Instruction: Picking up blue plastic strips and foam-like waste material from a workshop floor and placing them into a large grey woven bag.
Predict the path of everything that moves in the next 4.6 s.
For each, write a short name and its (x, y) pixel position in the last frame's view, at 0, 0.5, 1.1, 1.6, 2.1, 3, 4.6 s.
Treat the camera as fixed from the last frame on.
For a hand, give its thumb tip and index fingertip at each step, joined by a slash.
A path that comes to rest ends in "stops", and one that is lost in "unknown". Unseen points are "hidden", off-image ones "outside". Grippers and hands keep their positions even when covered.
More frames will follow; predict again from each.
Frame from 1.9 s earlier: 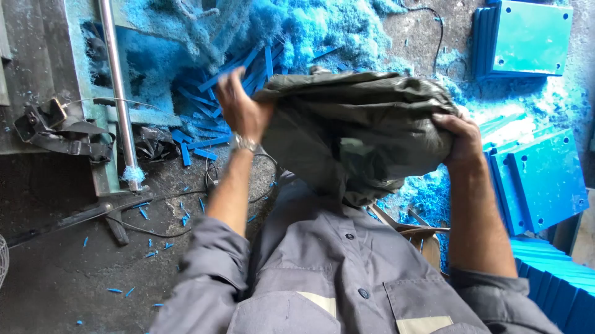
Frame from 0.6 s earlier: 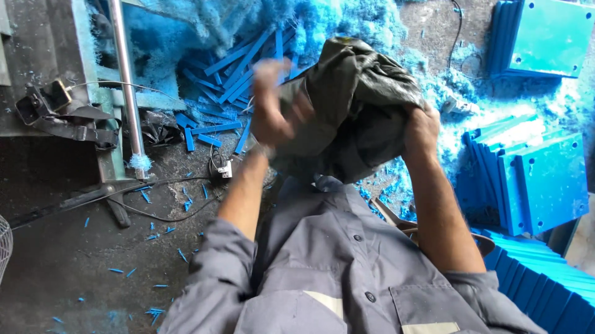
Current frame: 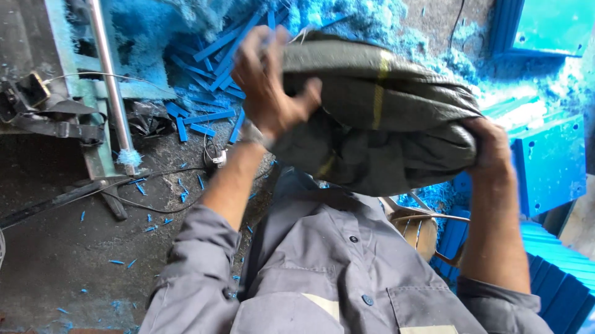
grey woven bag: (372, 116) (402, 158) (362, 114) (357, 117) (378, 107) (363, 97) (368, 92)
short blue plastic strip: hidden hidden hidden (360, 156) (360, 156) (362, 156) (376, 106)
left hand: (317, 71)/(282, 32) (299, 162)/(297, 148) (315, 96)/(303, 88) (341, 115)/(346, 110) unknown
right hand: (468, 119)/(453, 105) (550, 154)/(531, 134) (445, 132)/(448, 135) (360, 130)/(363, 118) (370, 136)/(370, 130) (365, 164)/(367, 154) (359, 90)/(366, 84)

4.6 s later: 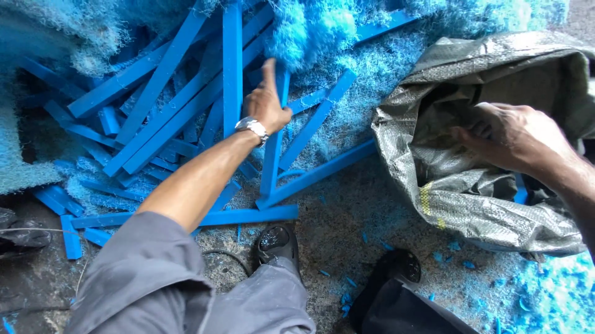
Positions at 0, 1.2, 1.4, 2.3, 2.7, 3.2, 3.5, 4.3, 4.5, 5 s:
grey woven bag: (488, 144) (500, 163) (497, 167) (565, 177) (570, 199) (485, 180) (485, 187) (504, 174) (496, 168) (514, 167)
long blue plastic strip: (275, 125) (491, 143) (566, 150) (537, 223) hidden hidden hidden hidden hidden hidden
long blue plastic strip: (321, 173) (321, 173) (321, 173) (321, 173) (321, 173) hidden hidden (345, 172) (335, 175) (275, 139)
left hand: (286, 108)/(267, 66) (395, 202)/(405, 204) (393, 203)/(408, 200) (461, 90)/(478, 87) (427, 165)/(461, 135) (444, 229)/(470, 208) (411, 253)/(360, 222) (321, 195)/(321, 174) (312, 191)/(306, 183) (243, 200)/(247, 186)

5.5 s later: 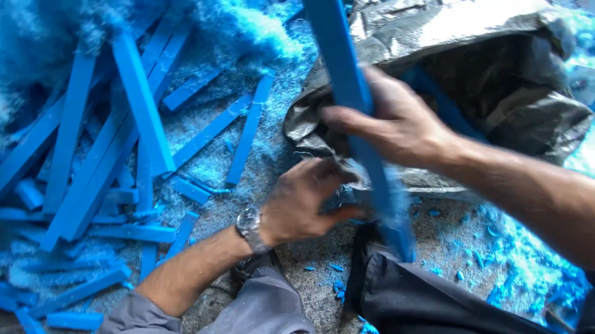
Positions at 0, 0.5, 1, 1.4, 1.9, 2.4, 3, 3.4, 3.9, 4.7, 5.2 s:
grey woven bag: (442, 97) (441, 111) (452, 108) (438, 108) (420, 78) (390, 101) (390, 101) (390, 101) (390, 101) (416, 91) (398, 82)
long blue plastic strip: (358, 116) (535, 91) (424, 101) (424, 106) hidden hidden hidden hidden hidden hidden hidden
thick blue plastic strip: (143, 102) (143, 102) (143, 102) (143, 102) (143, 102) (143, 102) (150, 160) (249, 127) (487, 108) (400, 69) (366, 64)
left hand: (355, 210)/(349, 176) (363, 184)/(370, 178) (380, 186)/(369, 171) (344, 85)/(323, 36) (312, 28)/(322, 16) (157, 79)/(111, 42) (188, 188)/(180, 180) (269, 240)/(258, 212) (322, 150)/(318, 131) outside/(310, 3) (285, 35)/(292, 6)
right hand: (337, 121)/(341, 96) (554, 58)/(540, 58) (441, 136)/(447, 114) (442, 142)/(452, 125) (480, 126)/(490, 111) unknown

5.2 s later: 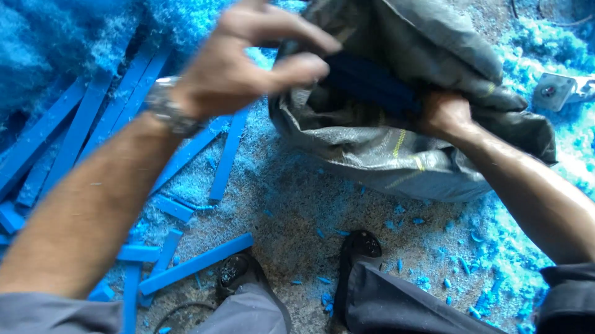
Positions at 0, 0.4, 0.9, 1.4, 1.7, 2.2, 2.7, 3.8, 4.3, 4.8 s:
grey woven bag: (409, 102) (409, 102) (409, 102) (409, 102) (409, 102) (409, 102) (409, 102) (421, 122) (410, 124) (414, 142)
thick blue plastic strip: (377, 85) (398, 103) (398, 123) (398, 123) (398, 123) hidden hidden hidden hidden hidden
bunch of long blue plastic strips: (121, 107) (121, 107) (112, 129) (133, 170) (155, 182) (402, 123) (572, 107) (412, 118) (482, 146) (482, 146)
long blue plastic strip: hidden hidden hidden hidden hidden (242, 142) (204, 96) (239, 79) (239, 79) (237, 117)
left hand: (307, 65)/(316, 39) (122, 124)/(65, 97) (143, 166)/(88, 130) (173, 200)/(176, 167) (225, 227)/(211, 157) (251, 130)/(254, 121) (211, 117)/(199, 114) (295, 119)/(300, 116) (257, 106)/(251, 93) (247, 158)/(223, 127)
right hand: (415, 114)/(427, 96) (383, 102)/(401, 88) (372, 101)/(376, 84) (345, 113)/(345, 98) (265, 181)/(267, 153) (381, 133)/(374, 117) outside (405, 136)/(403, 92) (407, 137)/(398, 102) (404, 202)/(407, 196)

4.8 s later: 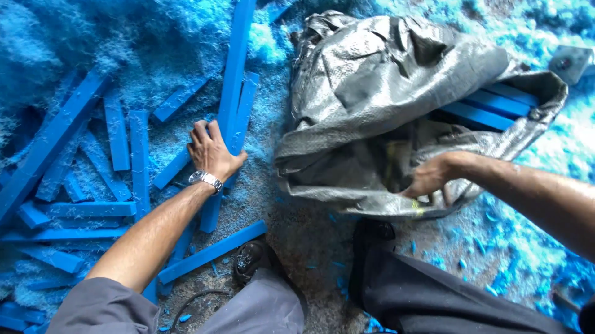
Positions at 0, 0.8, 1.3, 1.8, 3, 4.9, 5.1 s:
grey woven bag: (409, 116) (400, 103) (383, 101) (383, 101) (389, 104) (416, 122) (397, 120)
long blue plastic strip: (229, 111) (221, 120) (160, 146) (342, 151) (361, 36) hidden hidden
pair of blue plastic strips: (242, 121) (231, 141) (223, 117) (367, 117) (419, 52) hidden hidden
left hand: (244, 153)/(215, 124) (240, 148)/(219, 131) (217, 92)/(216, 73) (337, 130)/(350, 76) (263, 7)/(293, 7) (206, 31)/(237, 17) (223, 38)/(248, 25)
right hand: (405, 177)/(408, 171) (420, 97)/(407, 79) (363, 146)/(358, 138) (341, 142)/(346, 80) (445, 101)/(461, 39) unknown

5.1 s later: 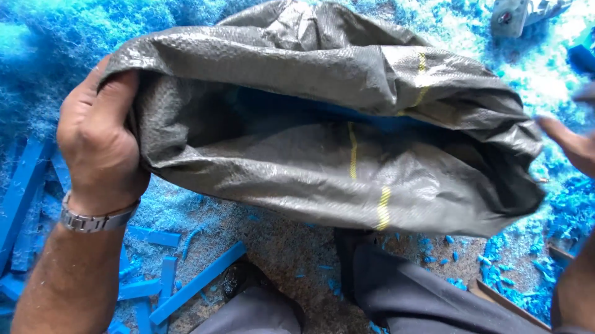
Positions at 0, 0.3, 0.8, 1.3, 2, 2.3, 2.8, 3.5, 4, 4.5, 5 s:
grey woven bag: (330, 121) (327, 124) (351, 116) (340, 122) (308, 127) (317, 125) (286, 150) (363, 137) (344, 128) (348, 111) (368, 104)
bundle of thick blue plastic strips: (20, 199) (20, 199) (20, 199) (20, 199) (8, 221) (62, 203) (67, 241) (271, 129) (450, 91) (304, 44) (326, 95)
left hand: (122, 71)/(149, 54) (150, 92)/(170, 74) (178, 80)/(185, 58) (158, 142)/(111, 93) (52, 204)/outside (78, 217)/(35, 218) (100, 234)/(104, 208) (277, 112)/(269, 87) (330, 182)/(325, 154) (243, 97)/(248, 39) (173, 56)/outside
right hand: (518, 128)/(548, 97) (449, 88)/(467, 55) (423, 84)/(437, 43) (346, 127)/(353, 101) (268, 123)/(257, 93) (270, 116)/(259, 89) (222, 142)/(222, 120) (300, 75)/(273, 86) (482, 29)/(475, 25) (362, 103)/(371, 57) (379, 121)/(381, 77)

